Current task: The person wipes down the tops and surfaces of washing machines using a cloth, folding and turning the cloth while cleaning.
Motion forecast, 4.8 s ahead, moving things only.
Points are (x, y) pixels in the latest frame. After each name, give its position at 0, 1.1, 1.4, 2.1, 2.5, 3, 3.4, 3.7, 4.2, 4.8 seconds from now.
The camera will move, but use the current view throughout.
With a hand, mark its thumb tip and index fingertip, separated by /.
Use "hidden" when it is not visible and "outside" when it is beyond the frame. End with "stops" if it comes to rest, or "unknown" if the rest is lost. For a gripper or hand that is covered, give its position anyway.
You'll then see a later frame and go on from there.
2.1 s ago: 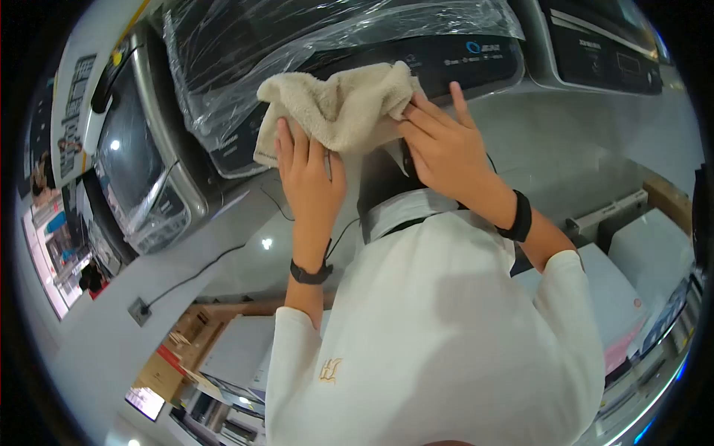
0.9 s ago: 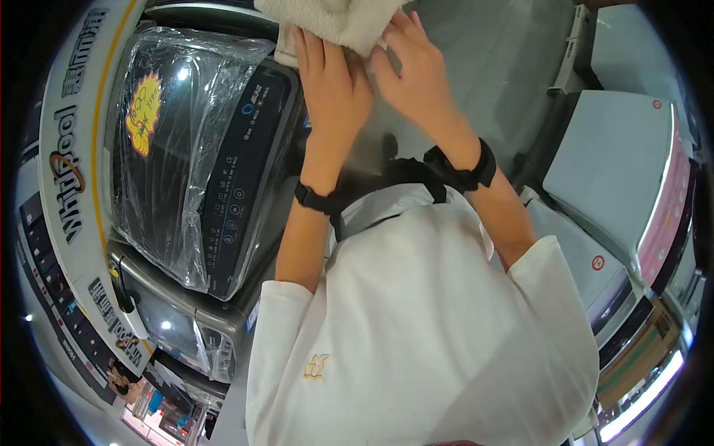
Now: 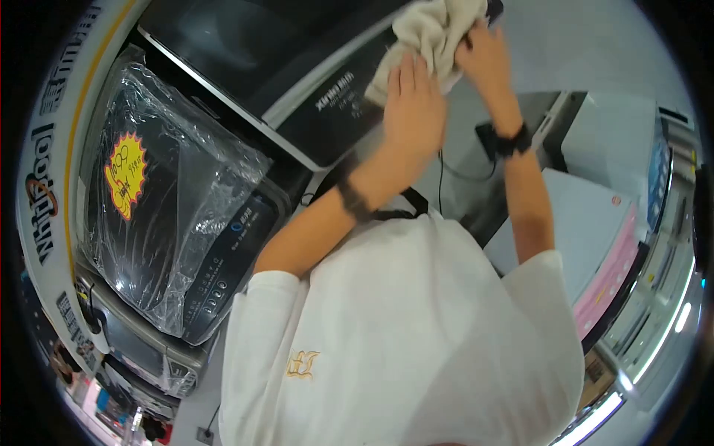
beige cleaning cloth: (430, 42) (438, 28) (424, 42) (402, 35) (391, 11) (403, 26) (408, 36) (411, 28) (482, 36) (579, 145)
left hand: (436, 105)/(429, 74) (462, 81)/(451, 48) (449, 93)/(427, 64) (398, 49)/(360, 25) (382, 11)/(350, 1) (383, 16)/outside (370, 24)/outside (410, 49)/(382, 16) (483, 79)/(485, 52) (569, 158)/(573, 151)
right hand: (461, 44)/(459, 28) (472, 23)/(465, 13) (476, 55)/(470, 49) (427, 11)/outside outside outside outside (448, 28)/(437, 16) (506, 60)/(498, 58) (577, 158)/(575, 154)

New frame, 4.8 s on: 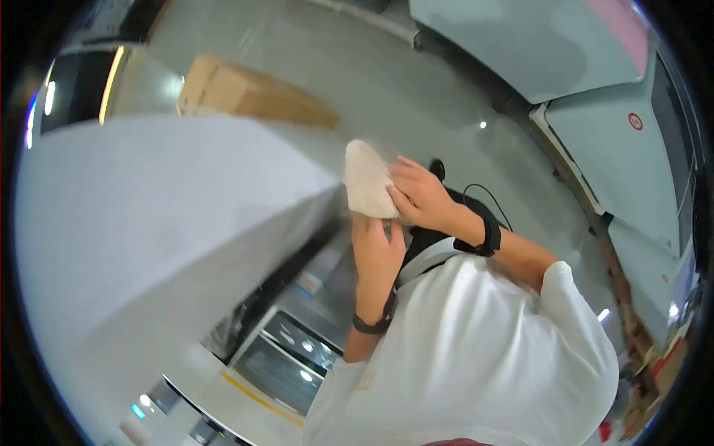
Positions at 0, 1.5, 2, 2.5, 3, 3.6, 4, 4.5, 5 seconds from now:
beige cleaning cloth: (368, 182) outside outside outside outside outside outside outside outside
left hand: (396, 217)/(383, 194) outside outside outside outside outside outside outside outside
right hand: (392, 191)/(387, 185) outside outside outside outside (585, 1)/(589, 0) outside outside outside

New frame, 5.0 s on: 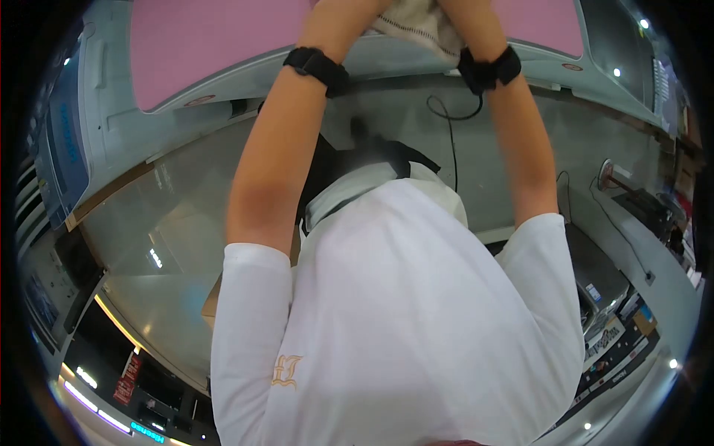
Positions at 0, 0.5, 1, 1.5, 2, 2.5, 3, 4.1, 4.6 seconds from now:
beige cleaning cloth: (415, 20) (425, 10) (354, 8) (209, 92) (232, 32) (511, 1) (551, 27) (621, 68) (652, 80)
left hand: outside outside (309, 11)/outside (160, 51)/(139, 49) (247, 54)/(236, 24) (493, 25)/(491, 9) (536, 30)/(550, 13) (601, 62)/(603, 42) (627, 76)/(629, 63)
right hand: outside outside (380, 3)/outside (182, 59)/(176, 26) (300, 52)/(283, 36) (526, 30)/(536, 25) (540, 45)/(538, 47) (629, 81)/(635, 81) (649, 82)/(646, 74)

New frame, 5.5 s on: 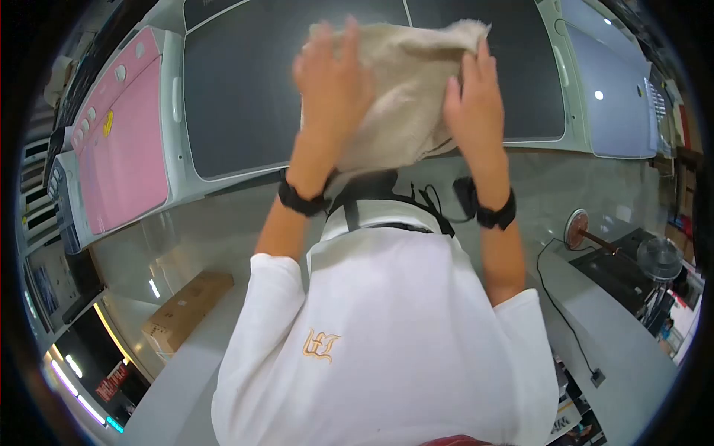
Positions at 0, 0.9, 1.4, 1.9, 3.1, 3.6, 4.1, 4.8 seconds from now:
beige cleaning cloth: (396, 91) (385, 88) (349, 92) (308, 104) (305, 97) (301, 85) (305, 90) (316, 112)
left hand: (362, 63)/(354, 25) (382, 115)/(381, 80) (341, 137)/(343, 98) (303, 103)/(287, 67) (287, 107)/(283, 72) (273, 78)/(275, 49) (254, 53)/(251, 25) (308, 108)/(306, 78)
right hand: (452, 77)/(462, 46) (423, 111)/(417, 80) (384, 111)/(361, 86) (324, 93)/(289, 78) (318, 122)/(316, 84) (307, 109)/(303, 66) (289, 70)/(283, 33) (328, 120)/(314, 84)

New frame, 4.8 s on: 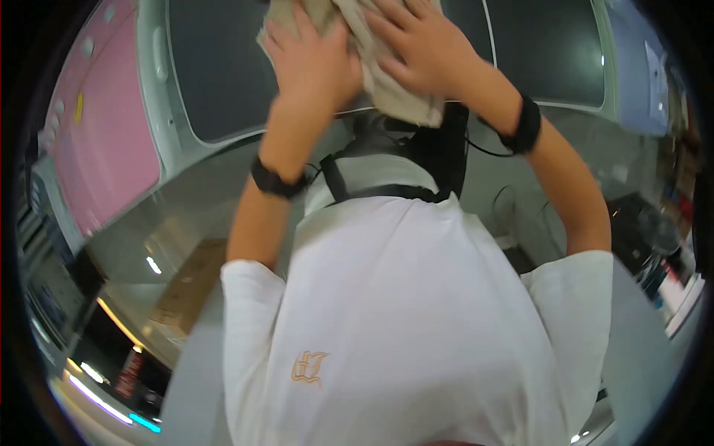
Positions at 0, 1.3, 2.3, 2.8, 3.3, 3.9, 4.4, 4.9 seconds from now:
beige cleaning cloth: (363, 50) (660, 128) (650, 101) (651, 72) (653, 102) (650, 78) (640, 88) (637, 94)
left hand: (348, 47)/(345, 10) (647, 138)/(658, 123) (649, 125)/(651, 104) (656, 90)/(652, 72) (653, 134)/(653, 119) (646, 96)/(646, 78) (639, 105)/(638, 93) (636, 97)/(637, 83)
right hand: (383, 61)/(366, 16) (671, 141)/(672, 137) (656, 109)/(657, 102) (659, 84)/(657, 77) (658, 122)/(658, 115) (650, 91)/(651, 82) (645, 110)/(643, 99) (641, 92)/(639, 78)

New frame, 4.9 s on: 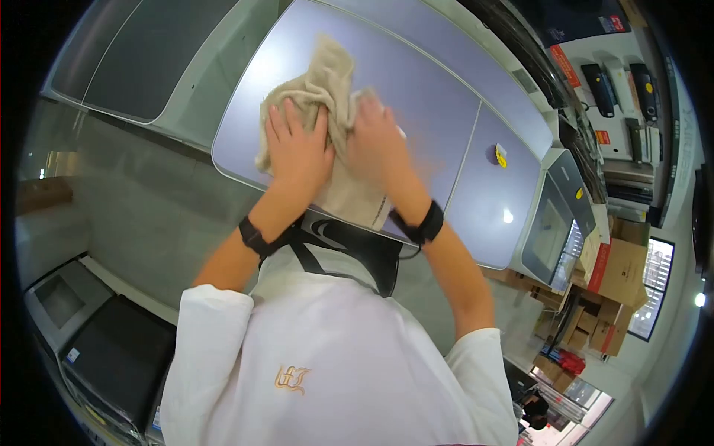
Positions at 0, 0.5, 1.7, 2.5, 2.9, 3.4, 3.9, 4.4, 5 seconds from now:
beige cleaning cloth: (329, 134) (352, 164) (364, 163) (354, 132) (367, 138) (377, 111) (392, 106) (434, 173) (456, 173)
left hand: (328, 142)/(321, 105) (345, 208)/(340, 191) (325, 80)/(345, 46) (337, 156)/(357, 98) (315, 160)/(358, 115) (352, 100)/(378, 59) (353, 86)/(377, 74) (409, 166)/(436, 153) (435, 167)/(460, 156)
right hand: (353, 133)/(358, 109) (393, 160)/(396, 140) (460, 137)/(473, 125) (363, 172)/(378, 135) (420, 175)/(421, 153) (401, 176)/(403, 149) (401, 189)/(402, 163) (458, 225)/(467, 205) (477, 225)/(489, 203)

